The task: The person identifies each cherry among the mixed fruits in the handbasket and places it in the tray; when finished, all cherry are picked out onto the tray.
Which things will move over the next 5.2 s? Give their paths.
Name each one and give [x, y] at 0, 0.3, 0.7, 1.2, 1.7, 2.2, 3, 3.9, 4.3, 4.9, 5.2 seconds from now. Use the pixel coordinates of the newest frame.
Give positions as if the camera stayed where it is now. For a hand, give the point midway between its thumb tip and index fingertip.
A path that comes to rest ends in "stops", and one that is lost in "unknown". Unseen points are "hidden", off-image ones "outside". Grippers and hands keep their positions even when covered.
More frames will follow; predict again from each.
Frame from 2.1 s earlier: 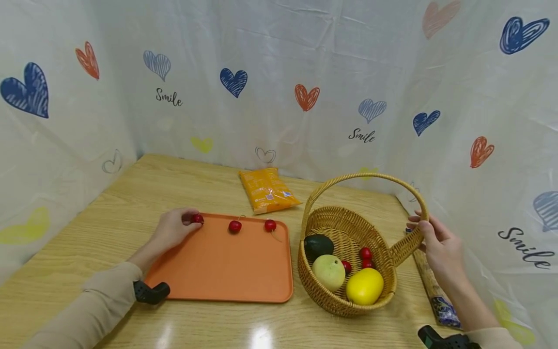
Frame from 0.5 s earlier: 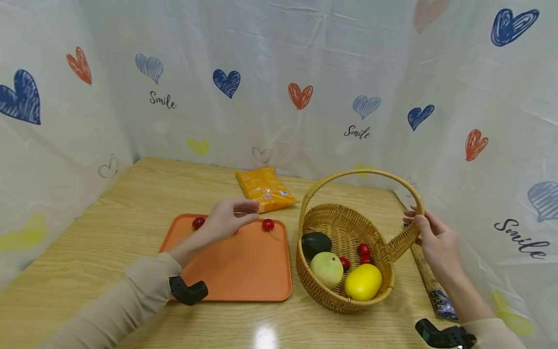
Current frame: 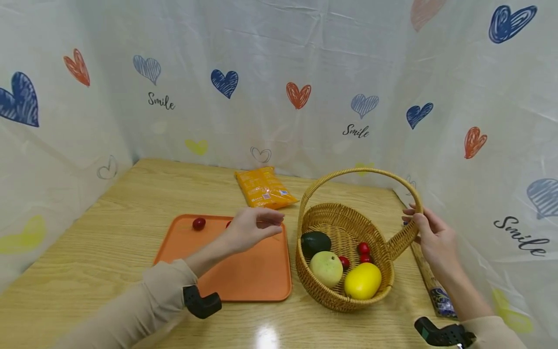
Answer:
red cherry: [363, 249] [363, 249] [363, 249] [363, 249] [363, 249] [363, 249] [363, 249] [373, 247] [369, 236] [357, 230] [359, 234]
left hand: [281, 225] [310, 229] [328, 236] [350, 236] [376, 240] [376, 237] [367, 240] [373, 253] [373, 242] [365, 236] [367, 240]

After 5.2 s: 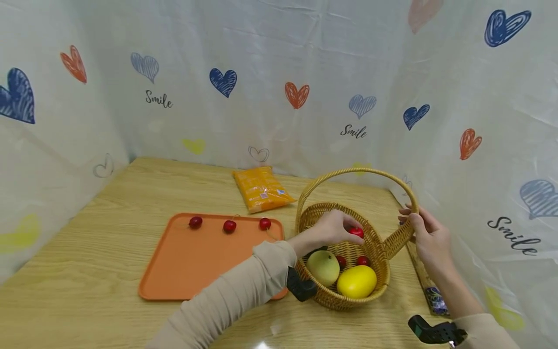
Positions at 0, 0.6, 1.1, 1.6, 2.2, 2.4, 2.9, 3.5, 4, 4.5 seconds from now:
red cherry: [356, 234] [353, 245] [325, 225] [292, 232] [269, 251] [266, 259] [262, 266] [266, 259] stops
left hand: [364, 240] [361, 252] [332, 231] [298, 235] [273, 253] [270, 262] [265, 272] [268, 250] [301, 246] [340, 252]

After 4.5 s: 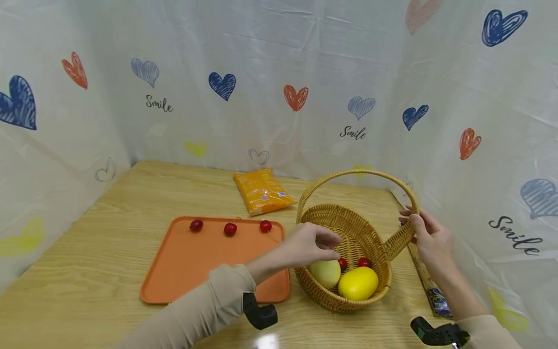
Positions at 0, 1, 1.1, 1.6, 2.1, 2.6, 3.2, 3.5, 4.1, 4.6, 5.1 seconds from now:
red cherry: [342, 264] [342, 264] [342, 264] [342, 264] [342, 264] hidden hidden hidden [350, 250] [351, 254] [353, 259]
left hand: [340, 254] [367, 246] [363, 244] [359, 250] [354, 256] [349, 261] [346, 261] [350, 257] [361, 248] [370, 254] [365, 264]

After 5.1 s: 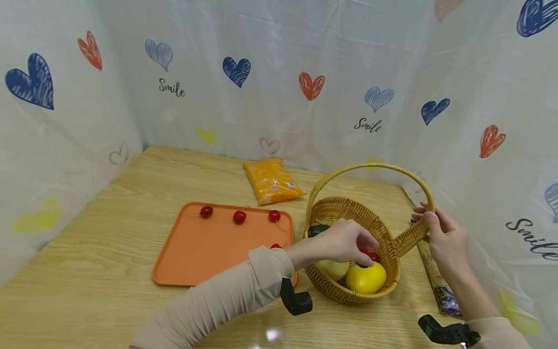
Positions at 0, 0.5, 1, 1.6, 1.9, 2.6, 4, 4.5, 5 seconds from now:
red cherry: [364, 255] [337, 251] [280, 240] [237, 244] [233, 247] [235, 248] stops
left hand: [376, 260] [347, 254] [288, 240] [241, 239] [237, 246] [238, 242] [317, 244] [353, 251] [373, 251]

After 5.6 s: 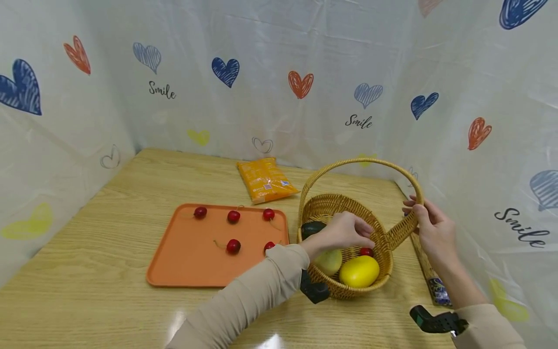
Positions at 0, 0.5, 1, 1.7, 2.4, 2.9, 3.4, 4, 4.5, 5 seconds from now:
red cherry: [366, 252] [366, 252] [366, 252] [365, 252] hidden hidden [374, 232] [362, 236] [332, 240] [297, 234]
left hand: [374, 242] [373, 241] [376, 240] [367, 248] [373, 251] [378, 238] [381, 237] [368, 240] [336, 243] [299, 235]

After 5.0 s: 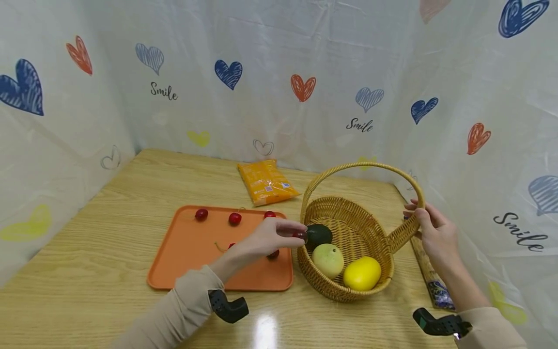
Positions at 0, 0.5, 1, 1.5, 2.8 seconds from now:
red cherry: [300, 237] [259, 236] [218, 232] [206, 241] [211, 242]
left hand: [302, 238] [260, 235] [217, 232] [207, 241] unknown

